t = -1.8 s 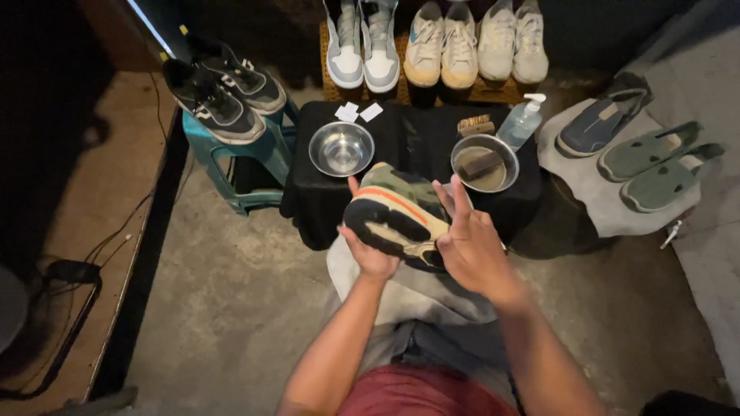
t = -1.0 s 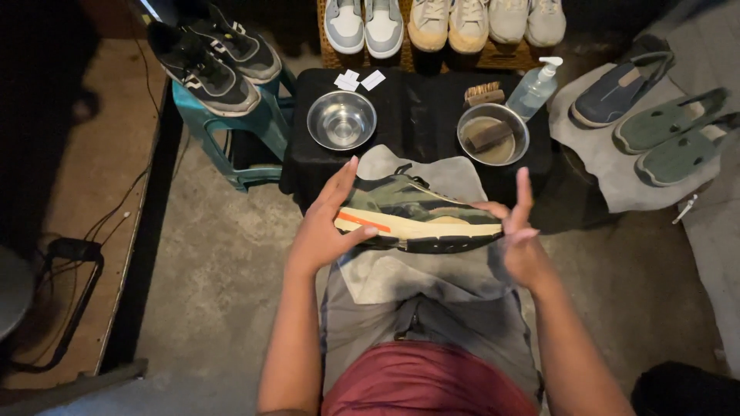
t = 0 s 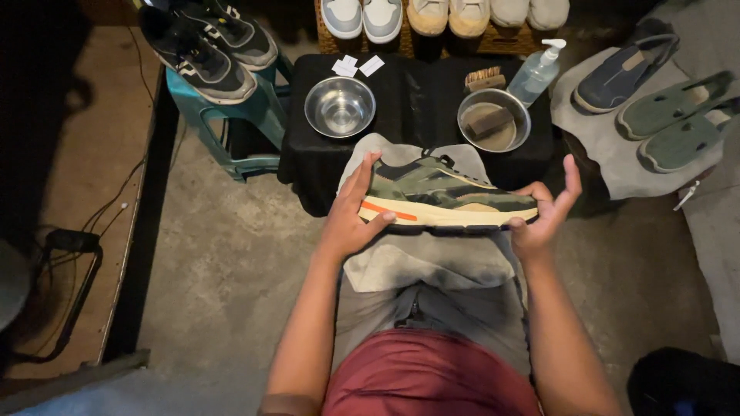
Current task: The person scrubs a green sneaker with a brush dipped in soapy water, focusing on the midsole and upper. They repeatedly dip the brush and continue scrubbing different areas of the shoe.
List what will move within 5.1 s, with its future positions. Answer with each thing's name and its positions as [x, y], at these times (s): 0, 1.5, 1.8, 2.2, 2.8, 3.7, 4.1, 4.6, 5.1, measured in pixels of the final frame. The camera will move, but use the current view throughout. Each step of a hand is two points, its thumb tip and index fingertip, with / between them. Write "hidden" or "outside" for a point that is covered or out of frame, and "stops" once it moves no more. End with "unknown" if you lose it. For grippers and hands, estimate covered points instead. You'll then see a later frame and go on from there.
green camouflage sneaker: [442, 196] [436, 204] [438, 205] [437, 206] [441, 204] [437, 204] [469, 191] [449, 183] [375, 188]
left hand: [399, 217]/[370, 153] [375, 216]/[329, 149] [370, 218]/[323, 148] [363, 216]/[318, 150] [387, 234]/[339, 147] [530, 255]/[570, 188] [548, 265]/[579, 167] [411, 230]/[351, 135] [285, 207]/[295, 139]
right hand: [510, 228]/[575, 163] [506, 224]/[578, 159] [518, 216]/[573, 163] [553, 202]/[589, 164] [571, 203]/[592, 163] [624, 225]/[615, 170] [624, 267]/[657, 201] [498, 238]/[550, 169] [438, 232]/[468, 160]

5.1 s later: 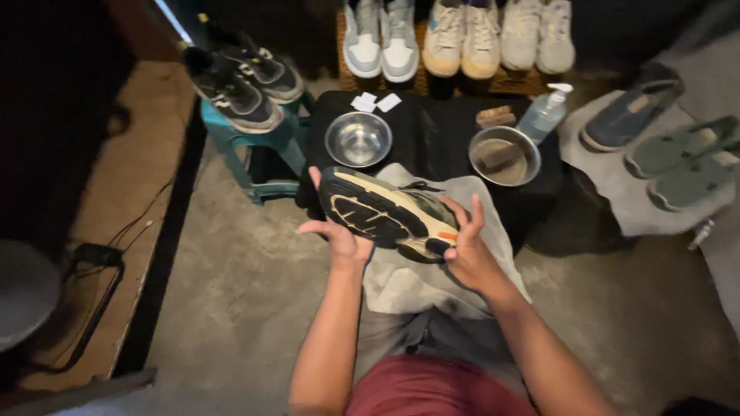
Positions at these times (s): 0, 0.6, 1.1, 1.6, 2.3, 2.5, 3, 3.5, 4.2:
green camouflage sneaker: [388, 216] [381, 225] [432, 221] [456, 222] [448, 225] [445, 231] [434, 241] [442, 240] [455, 236]
left hand: [305, 231]/[317, 169] [325, 248]/[278, 149] [381, 252]/[326, 163] [405, 244]/[394, 162] [341, 252]/[369, 174] [330, 241]/[365, 168] [323, 235]/[355, 172] [345, 237]/[357, 177] [424, 255]/[405, 185]
right hand: [447, 260]/[477, 193] [442, 270]/[466, 199] [470, 283]/[523, 194] [507, 250]/[552, 184] [531, 239]/[543, 185] [532, 230]/[541, 184] [511, 233]/[533, 192] [507, 244]/[543, 194] [476, 262]/[552, 189]

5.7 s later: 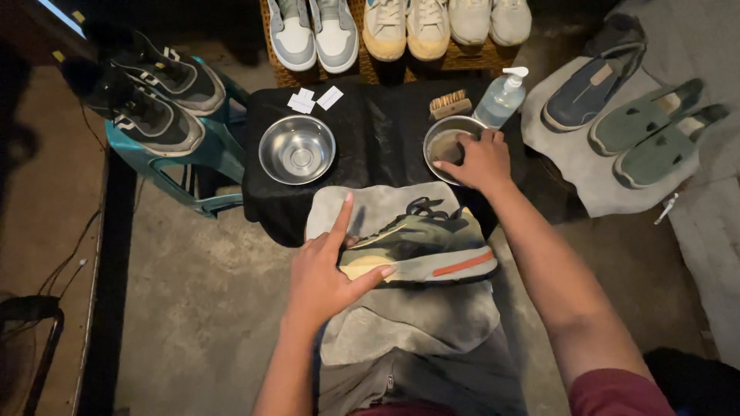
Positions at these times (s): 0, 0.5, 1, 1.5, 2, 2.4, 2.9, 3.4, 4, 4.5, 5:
green camouflage sneaker: [416, 251] [414, 245] [413, 246] [412, 245] [411, 245] [413, 243] [411, 245] [412, 245] [414, 249] [390, 258] [399, 257]
dark wooden scrub brush with black bristles: [458, 150] [458, 145] [464, 135] [466, 134] [472, 132] [480, 133] [470, 136] [465, 138] [493, 144] [465, 259] [437, 285]
left hand: [394, 276]/[348, 196] [383, 266]/[365, 220] [375, 254]/[365, 227] [375, 254]/[363, 225] [374, 253]/[362, 226] [373, 251]/[361, 228] [371, 253]/[356, 232] [372, 253]/[356, 230] [385, 271]/[367, 228] [359, 253]/[352, 232] [374, 279]/[367, 255]
right hand: [436, 163]/[459, 137] [440, 156]/[470, 111] [447, 144]/[475, 117] [449, 144]/[480, 115] [462, 136]/[510, 107] [458, 139]/[503, 112] [445, 142]/[497, 105] [442, 149]/[488, 101] [526, 119]/[476, 127] [434, 260]/[473, 230] [398, 292]/[454, 262]

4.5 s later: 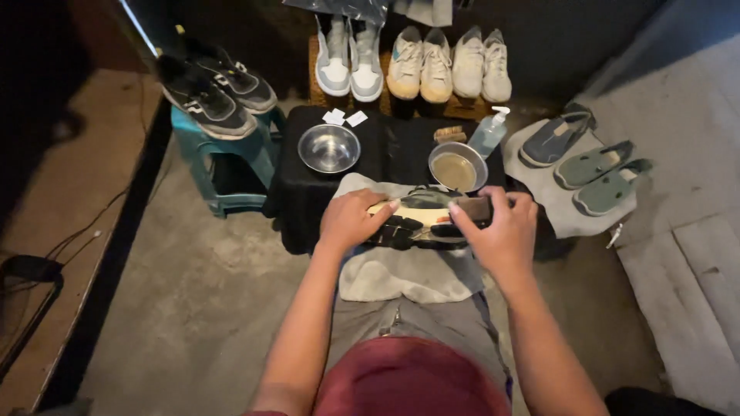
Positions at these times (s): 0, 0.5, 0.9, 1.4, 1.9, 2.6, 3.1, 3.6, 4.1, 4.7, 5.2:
green camouflage sneaker: [416, 218] [423, 217] [434, 228] [438, 226] [438, 225] [438, 226] [438, 225] stops
dark wooden scrub brush with black bristles: [476, 209] [455, 226] [484, 238] [494, 236] [499, 241] [514, 238] [500, 240] [453, 242] [446, 243] [428, 239] [480, 233]
left hand: [395, 208]/[388, 199] [403, 231]/[398, 215] [406, 241]/[402, 221] [410, 237]/[401, 220] [406, 234]/[398, 219] [405, 238]/[399, 223] [403, 234]/[396, 220] [404, 236]/[396, 221] [408, 235]/[399, 221] [398, 227]/[398, 221] [394, 223]/[396, 222]
right hand: [452, 214]/[482, 196] [423, 237]/[467, 217] [454, 246]/[495, 227] [465, 244]/[502, 226] [475, 246]/[502, 230] [486, 239]/[517, 231] [475, 242]/[505, 228] [427, 253]/[453, 231] [423, 253]/[446, 233] [396, 249]/[425, 227] [450, 237]/[477, 225]

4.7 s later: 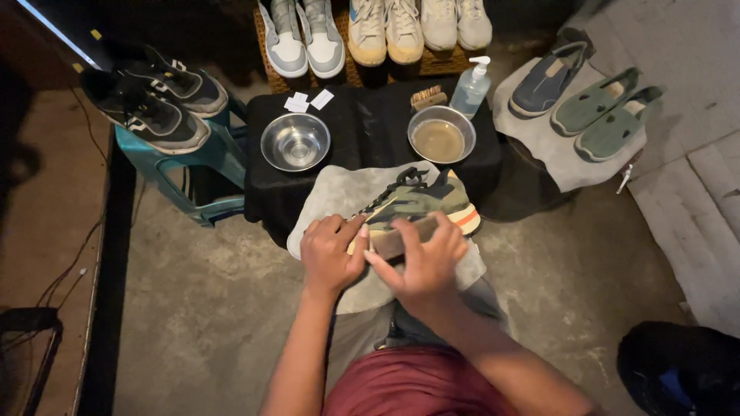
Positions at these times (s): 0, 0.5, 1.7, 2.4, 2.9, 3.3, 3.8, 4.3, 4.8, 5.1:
dark wooden scrub brush with black bristles: [401, 237] [460, 217] [432, 229] [462, 213] [483, 213] [463, 223] [421, 235] [480, 208] [484, 195] [453, 215]
left hand: [366, 229]/[366, 220] [361, 226]/[364, 223] [352, 285]/[349, 202] [355, 275]/[343, 191] [356, 272]/[344, 192] stops
right hand: [368, 255]/[396, 224] [428, 227]/[455, 208] [402, 245]/[431, 219] [432, 226]/[463, 202] [450, 220]/[482, 202] [434, 233]/[462, 210] [400, 244]/[424, 217] [454, 221]/[471, 199] [488, 183]/[480, 183] [424, 231]/[440, 201]

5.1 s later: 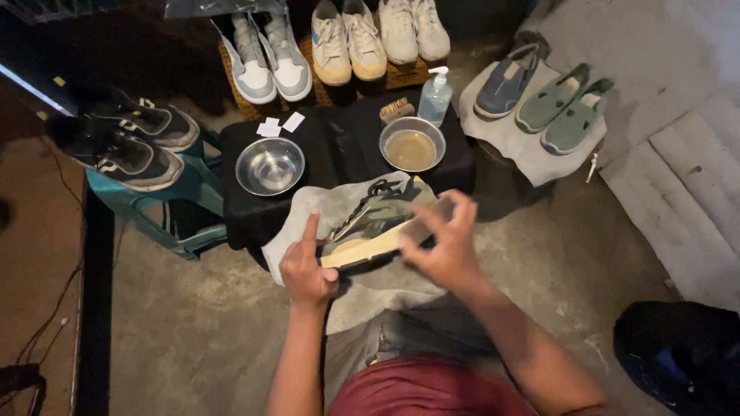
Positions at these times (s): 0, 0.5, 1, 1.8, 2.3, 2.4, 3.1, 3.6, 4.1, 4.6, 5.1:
dark wooden scrub brush with black bristles: [425, 223] [423, 223] [457, 204] [416, 233] [421, 215] [401, 233] [394, 225] [396, 231] [466, 206] [459, 207] [435, 220]
left hand: [335, 288]/[313, 214] [359, 243]/[339, 229] [357, 244]/[337, 241] [355, 243]/[336, 239] [355, 238]/[336, 235] [350, 240]/[334, 238] [342, 241]/[333, 236] [347, 248]/[335, 233] [350, 243]/[332, 234] [345, 241]/[330, 233] [340, 238]/[325, 230]
right hand: [400, 242]/[411, 211] [398, 242]/[411, 210] [456, 194]/[457, 189] [391, 255]/[402, 223] [396, 229]/[408, 201] [378, 247]/[388, 214] [361, 246]/[378, 206] [363, 247]/[375, 209] [438, 215]/[453, 187] [447, 211]/[454, 190] [407, 233]/[423, 200]

